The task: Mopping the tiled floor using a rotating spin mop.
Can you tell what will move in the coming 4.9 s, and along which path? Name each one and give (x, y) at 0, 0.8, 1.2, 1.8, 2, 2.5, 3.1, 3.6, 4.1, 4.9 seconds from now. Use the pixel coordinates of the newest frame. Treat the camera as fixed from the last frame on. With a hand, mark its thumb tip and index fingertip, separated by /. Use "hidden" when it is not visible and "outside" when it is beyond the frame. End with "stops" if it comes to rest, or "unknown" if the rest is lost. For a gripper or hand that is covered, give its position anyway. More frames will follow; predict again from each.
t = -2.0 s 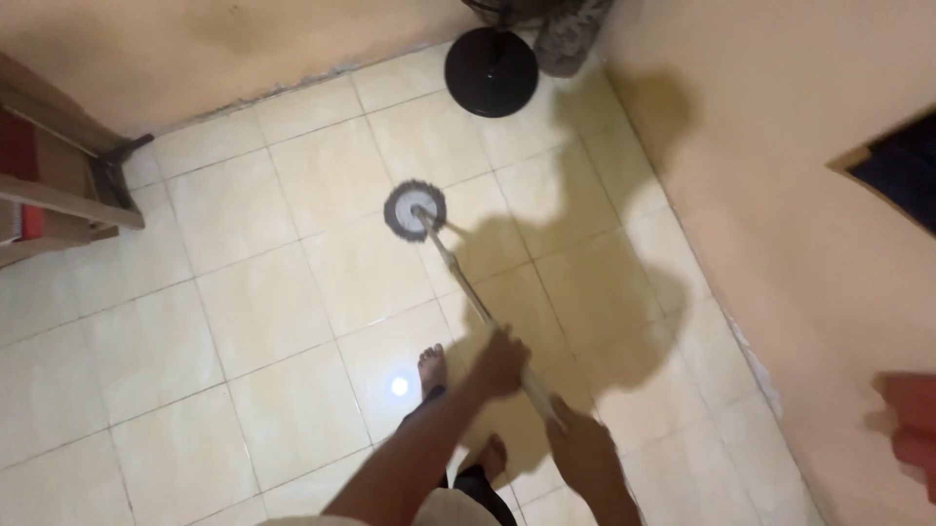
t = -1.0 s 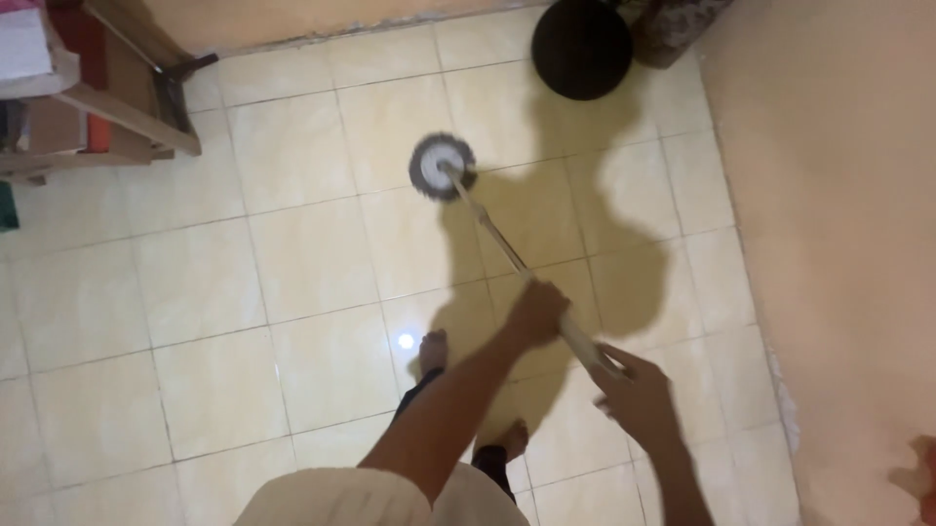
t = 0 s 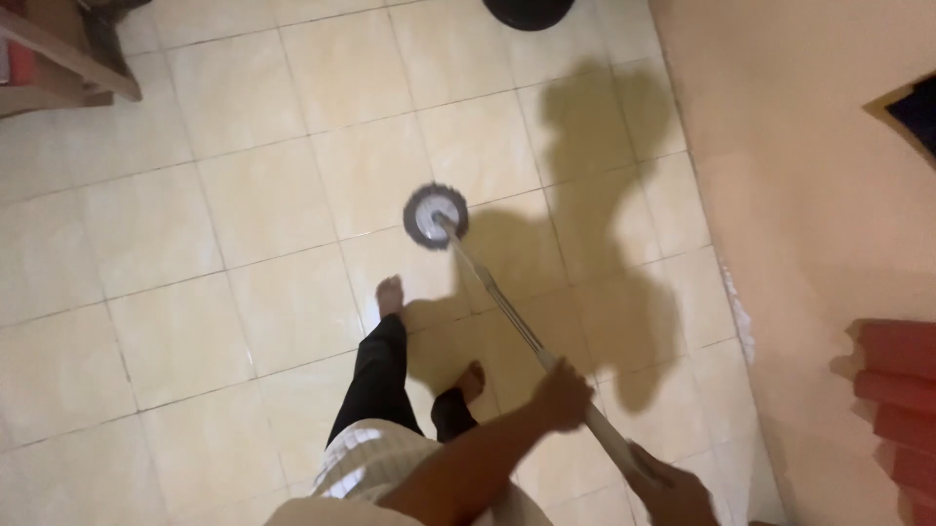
spin mop with round grey head: (510, 313) (306, 198) (299, 210) (537, 388) (531, 383) (320, 258) (374, 301) (484, 399) (280, 390) (364, 427)
left hand: (577, 407)/(575, 392) (383, 249)/(384, 241) (368, 269)/(364, 256) (623, 486)/(620, 461) (614, 476)/(611, 452) (405, 303)/(403, 289) (455, 361)/(448, 340) (571, 478)/(568, 458) (380, 417)/(383, 403) (442, 498)/(443, 485)
right hand: (633, 477)/(625, 449) (383, 281)/(389, 258) (372, 314)/(370, 277) outside/(698, 520) outside/(678, 519) (395, 359)/(406, 331) (474, 424)/(477, 386) outside/(631, 512) outside/(377, 483) outside

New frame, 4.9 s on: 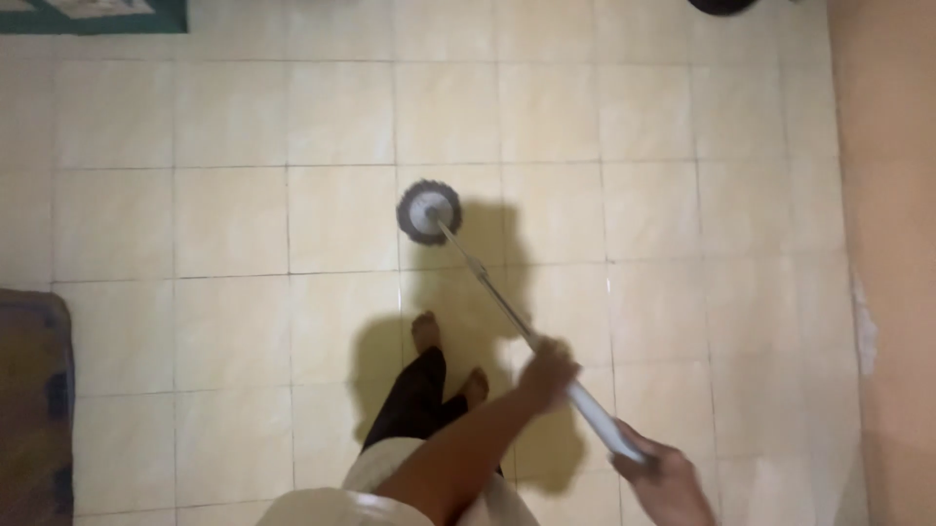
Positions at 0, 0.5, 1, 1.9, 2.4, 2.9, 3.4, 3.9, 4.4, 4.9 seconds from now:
spin mop with round grey head: (505, 305) (561, 283) (386, 146) (558, 305) (477, 256) (290, 149) (381, 260) (490, 324) (327, 202) (249, 160)
left hand: (569, 387)/(571, 376) (624, 360)/(629, 355) (426, 210)/(422, 188) (608, 382)/(610, 372) (523, 324)/(528, 317) (342, 214)/(343, 192) (434, 343)/(438, 333) (545, 421)/(545, 412) (383, 271)/(389, 264) (301, 227)/(304, 207)
right hand: (615, 458)/(619, 429) (698, 399)/(699, 376) (441, 215)/(445, 194) (681, 441)/(684, 408) (569, 366)/(573, 338) (330, 238)/(334, 207) (440, 397)/(450, 362) (575, 478)/(585, 448) (369, 306)/(378, 276) (283, 255)/(289, 229)

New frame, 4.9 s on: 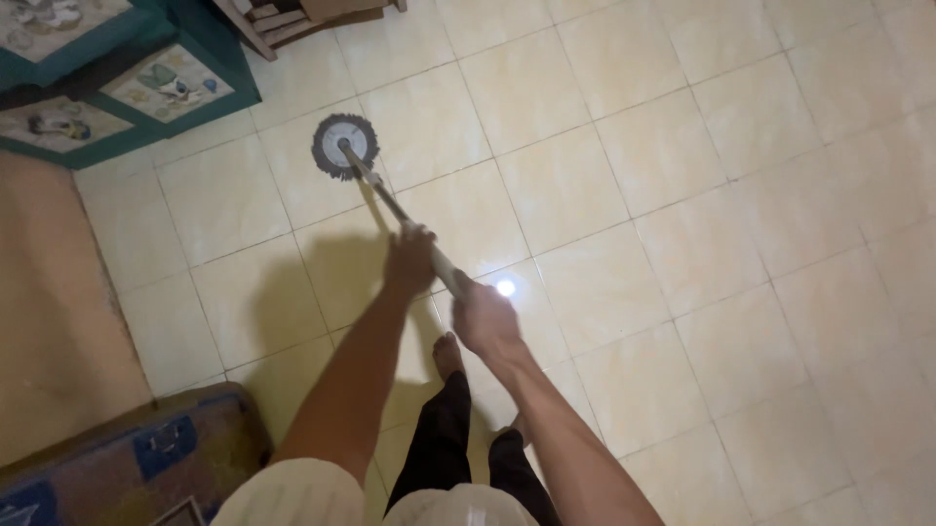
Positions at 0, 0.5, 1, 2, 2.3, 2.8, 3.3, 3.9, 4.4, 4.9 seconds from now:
spin mop with round grey head: (390, 203) (601, 344) (555, 320) (407, 282) (556, 365) (514, 369) (272, 283) (395, 374) (561, 457) (357, 417)
left hand: (433, 259)/(431, 237) (688, 445)/(680, 424) (632, 392)/(629, 384) (479, 347)/(483, 344) (641, 472)/(634, 461) (604, 444)/(599, 437) (347, 330)/(337, 297) (464, 424)/(463, 406) outside (431, 426)/(429, 410)
right hand: (460, 299)/(455, 270) (761, 517)/(758, 476) (708, 460)/(697, 420) (497, 411)/(496, 370) outside/(700, 513) (666, 524)/(659, 484) (336, 366)/(337, 341) outside/(502, 488) outside outside/(469, 510)

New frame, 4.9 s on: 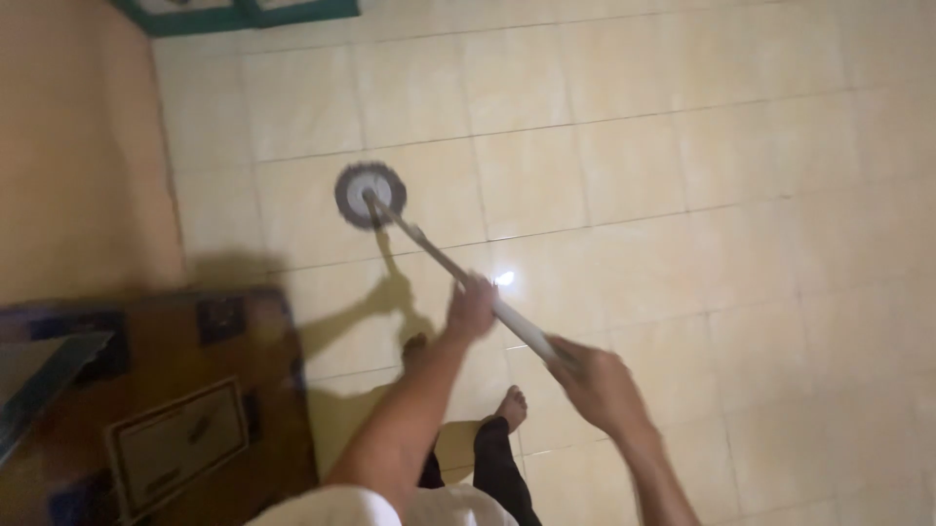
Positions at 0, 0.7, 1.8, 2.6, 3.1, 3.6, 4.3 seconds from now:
spin mop with round grey head: (440, 257) (413, 347) (352, 397) (426, 408) (306, 444) (503, 431) (317, 501)
left hand: (492, 305)/(492, 291) (466, 391)/(466, 378) (430, 394)/(429, 390) (520, 422)/(517, 422) (390, 429)/(386, 426) (592, 451)/(587, 438) (406, 433)/(407, 432)
right hand: (552, 364)/(553, 336) outside/(524, 482) (458, 496)/(471, 473) outside/(587, 513) outside/(416, 507) outside outside

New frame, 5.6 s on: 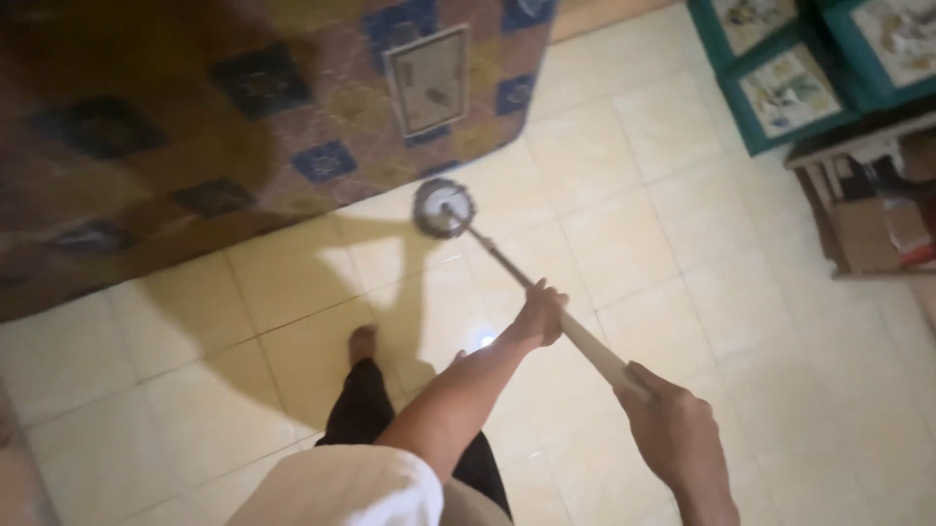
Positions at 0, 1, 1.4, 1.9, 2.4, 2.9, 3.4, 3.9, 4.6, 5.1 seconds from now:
spin mop with round grey head: (509, 267) (252, 340) (142, 371) (417, 339) (596, 356) (373, 337) (130, 360) (277, 328) (178, 349) outside
left hand: (560, 309)/(557, 308) (353, 346)/(346, 340) (272, 355)/(254, 360) (497, 367)/(492, 367) (626, 406)/(626, 401) (453, 357)/(452, 355) (245, 359)/(243, 355) (379, 335)/(381, 328) (300, 357)/(308, 347) (48, 397)/(57, 384)
right hand: (618, 389)/(627, 365) (388, 331)/(381, 352) (242, 396)/(242, 416) (568, 447)/(543, 472) (788, 513)/outside (557, 379)/(544, 373) (235, 368)/(230, 395) (409, 372)/(397, 398) (308, 362)/(303, 387) outside

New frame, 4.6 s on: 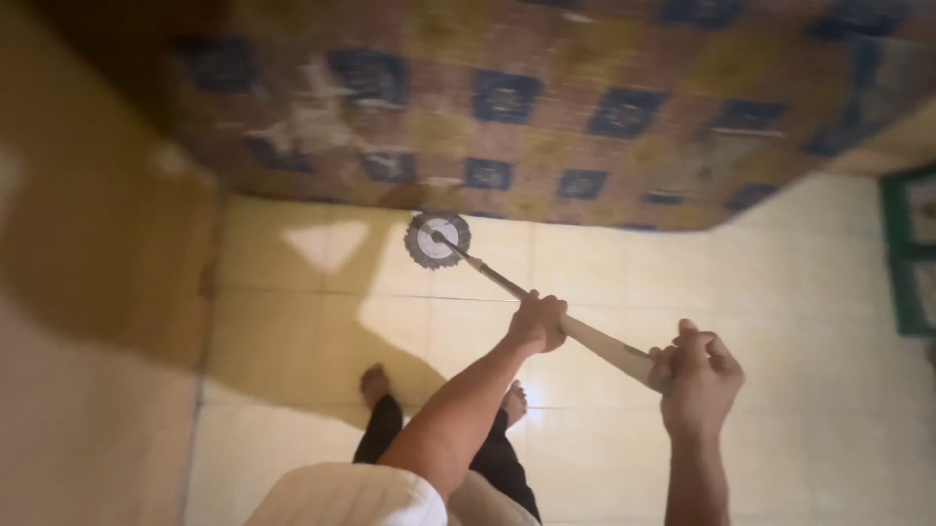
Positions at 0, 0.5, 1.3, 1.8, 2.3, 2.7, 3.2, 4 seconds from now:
spin mop with round grey head: (500, 281) (278, 255) (372, 263) (635, 332) (669, 318) (499, 302) (279, 291) (225, 337)
left hand: (558, 326)/(560, 321) (358, 279)/(363, 272) (440, 299)/(430, 297) (658, 395)/(658, 391) (683, 382)/(675, 372) (545, 339)/(544, 328) (359, 311)/(355, 300) (327, 311)/(315, 312)
right hand: (689, 327)/(676, 344) (391, 273)/(395, 280) (458, 345)/(461, 322) (756, 470)/(751, 453) (785, 436)/(787, 438) (622, 361)/(630, 363) (360, 349)/(368, 343) (310, 379)/(322, 368)

